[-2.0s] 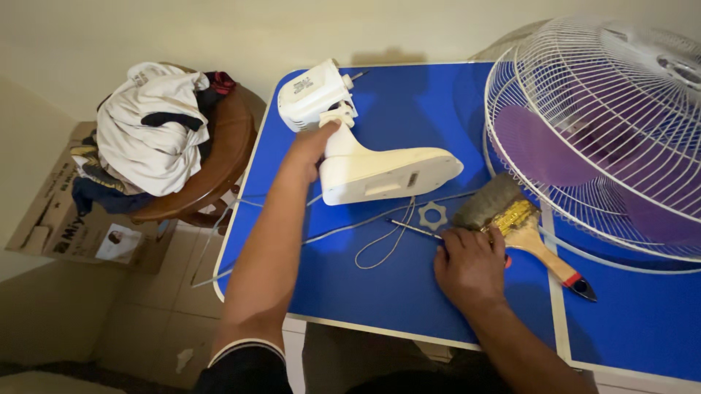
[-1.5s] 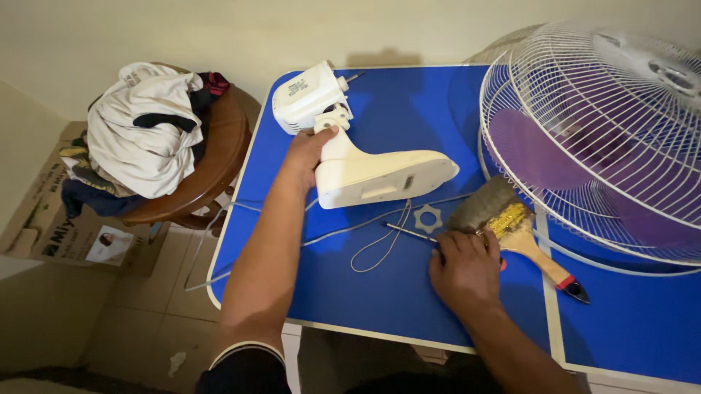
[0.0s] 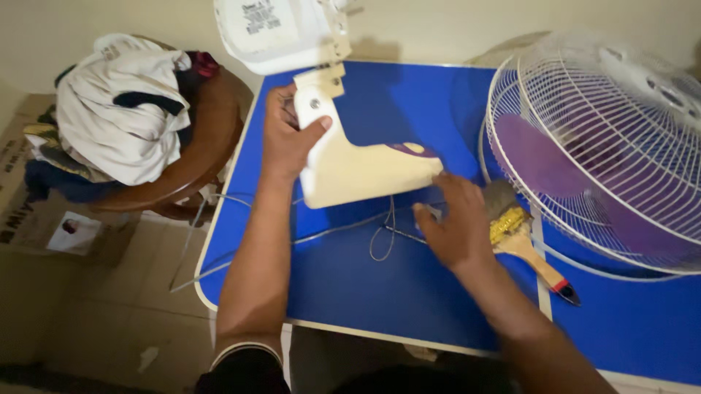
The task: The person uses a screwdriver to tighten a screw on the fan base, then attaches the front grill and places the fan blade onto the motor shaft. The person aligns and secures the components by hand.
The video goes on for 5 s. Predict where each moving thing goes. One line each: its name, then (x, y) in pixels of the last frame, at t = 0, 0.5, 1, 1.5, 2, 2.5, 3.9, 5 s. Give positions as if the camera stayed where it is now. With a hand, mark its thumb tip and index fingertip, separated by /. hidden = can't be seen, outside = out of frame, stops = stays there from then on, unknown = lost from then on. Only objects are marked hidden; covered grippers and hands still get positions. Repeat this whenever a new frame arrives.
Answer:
white fan motor with base: (319, 109) (327, 104) (328, 112) (324, 121) (323, 125) (335, 119) (332, 134) (334, 126)
left hand: (328, 120)/(303, 89) (336, 127)/(310, 92) (337, 140)/(316, 102) (328, 149)/(314, 97) (278, 140)/(269, 98) (330, 85)/(298, 22) (323, 101)/(302, 45) (312, 98)/(296, 39)
right hand: (419, 208)/(437, 178) (393, 197)/(395, 147) (389, 195)/(398, 144) (389, 196)/(397, 150) (391, 195)/(401, 151) (392, 194)/(401, 148) (381, 101)/(384, 88) (379, 100)/(378, 76)

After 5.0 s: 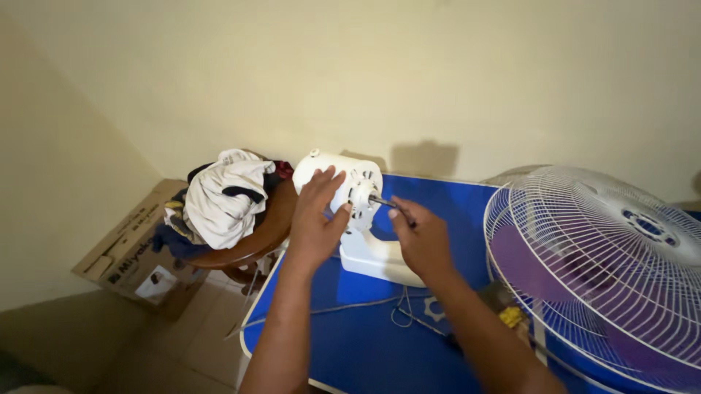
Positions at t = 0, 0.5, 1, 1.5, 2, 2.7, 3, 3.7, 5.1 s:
white fan motor with base: (357, 223) (365, 217) (361, 222) (372, 218) (368, 219) (359, 220) (359, 221) (360, 230) (360, 230)
white wire fan grill with perforated hub: (624, 250) (624, 250) (624, 250) (624, 250) (624, 250) (630, 244) (635, 246) (663, 230) (692, 171)
left hand: (345, 205)/(340, 172) (347, 206)/(345, 171) (354, 196)/(351, 169) (357, 192)/(352, 164) (359, 188)/(356, 162) (359, 188)/(359, 162) (359, 189)/(360, 163) (358, 192)/(360, 163) (363, 188)/(366, 159)
right hand: (390, 210)/(393, 195) (390, 206)/(389, 199) (389, 210)/(390, 198) (418, 217)/(417, 213) (515, 223)/(520, 220) (524, 218)/(528, 215) (522, 218)/(529, 210) (572, 181)/(582, 167) outside

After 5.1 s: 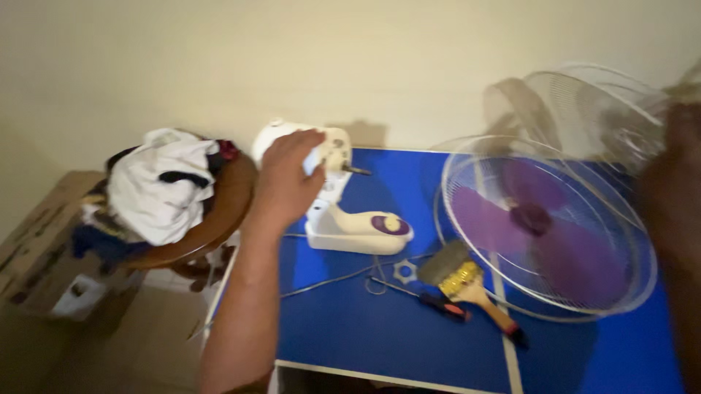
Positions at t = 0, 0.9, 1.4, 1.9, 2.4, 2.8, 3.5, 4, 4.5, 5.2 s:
white wire fan grill with perforated hub: (608, 131) (651, 124) (641, 119) (574, 128) (520, 117) (515, 115) (501, 130) (497, 142) (490, 144) (496, 158)
left hand: (320, 166)/(321, 135) (324, 172)/(325, 136) (319, 176)/(322, 143) (322, 176)/(317, 140) (326, 160)/(307, 120) (347, 169)/(322, 122) (372, 169)/(347, 142) (353, 159)/(349, 160) stops
right hand: (686, 158)/(683, 139) outside outside outside (679, 78)/(654, 64) (651, 68)/(616, 58) (552, 86)/(532, 91) (567, 117)/(543, 118) (575, 156)/(559, 134) (570, 179)/(561, 163)

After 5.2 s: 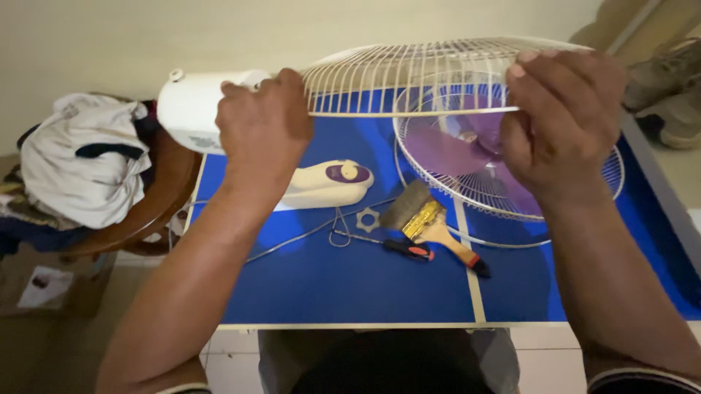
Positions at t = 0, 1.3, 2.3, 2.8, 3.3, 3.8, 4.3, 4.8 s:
white wire fan grill with perforated hub: (438, 79) (449, 83) (440, 68) (438, 39) (469, 6) (471, 15) (473, 24) (450, 47)
star-shaped plastic lock nut: (367, 220) (362, 219) (390, 82) hidden hidden hidden hidden hidden
left hand: (283, 97)/(279, 100) (286, 99)/(278, 99) (289, 100)/(267, 98) (265, 111)/(254, 89) (219, 111)/(221, 65) (216, 99)/(215, 72) (214, 101)/(217, 80) (242, 91)/(235, 76)
right hand: (522, 96)/(511, 76) (365, 217)/(369, 213) (406, 74)/(424, 75) outside outside outside outside outside

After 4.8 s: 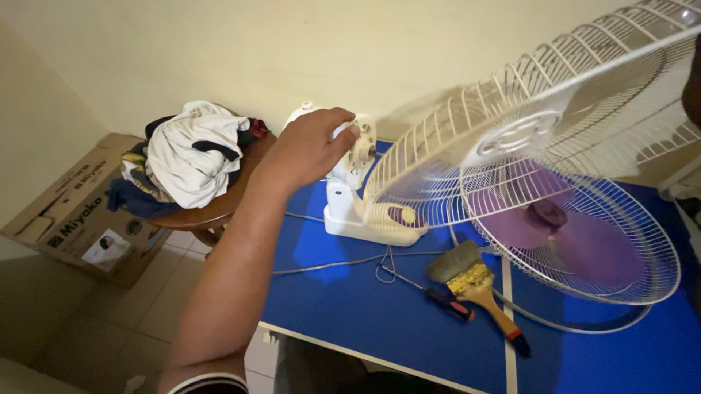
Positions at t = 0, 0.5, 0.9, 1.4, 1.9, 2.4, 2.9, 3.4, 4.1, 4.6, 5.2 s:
white wire fan grill with perforated hub: (524, 134) (500, 146) (501, 132) (495, 140) (469, 166) (459, 168) (462, 169) (458, 163) (440, 154) (424, 150) (402, 156)
star-shaped plastic lock nut: hidden hidden hidden hidden (611, 157) (601, 170) (467, 201) (451, 186) (439, 178) (421, 179) (399, 181)
left hand: (354, 130)/(349, 118) (346, 131)/(343, 120) (330, 129)/(343, 123) (358, 150)/(348, 139) (340, 117)/(333, 136) (338, 113)/(331, 133) (339, 112)/(332, 132) (342, 109)/(327, 132) (332, 119)/(341, 103) (308, 93)/(334, 87) (276, 73)/(333, 79)
right hand: (663, 47)/(649, 37) (690, 47)/(672, 37) (695, 62)/(671, 51) (687, 102)/(658, 84) (617, 174)/(629, 168) (618, 189)/(627, 181) (482, 197)/(467, 182) (430, 184)/(448, 191) (416, 174)/(429, 164) (401, 169)/(415, 172) (379, 173)/(393, 181)

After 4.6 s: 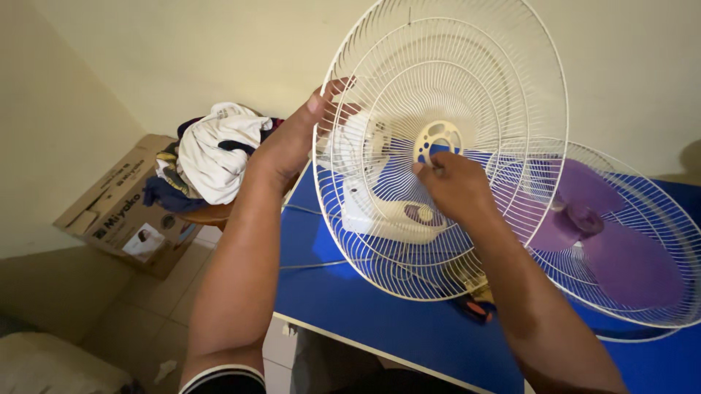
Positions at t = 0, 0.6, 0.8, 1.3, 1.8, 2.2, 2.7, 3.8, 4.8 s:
white wire fan grill with perforated hub: (438, 147) (415, 154) (410, 150) (401, 152) (396, 149) (389, 149) (382, 165) stops
star-shaped plastic lock nut: (435, 177) (414, 179) (408, 178) hidden hidden hidden hidden (393, 155) (393, 167)
left hand: (319, 92)/(347, 86) (289, 73)/(346, 79) (286, 69)/(343, 76) (303, 73)/(356, 83) (327, 80)/(362, 90) (345, 85)/(367, 92) (336, 88)/(359, 102) (325, 91)/(348, 108) (328, 92)/(352, 106)
right hand: (415, 167)/(430, 170) (392, 171)/(408, 179) (388, 170)/(401, 172) (377, 166)/(392, 181) (378, 147)/(382, 175) (382, 140)/(379, 163) (375, 143)/(383, 184) (401, 145)/(394, 136) (385, 167)/(389, 161)

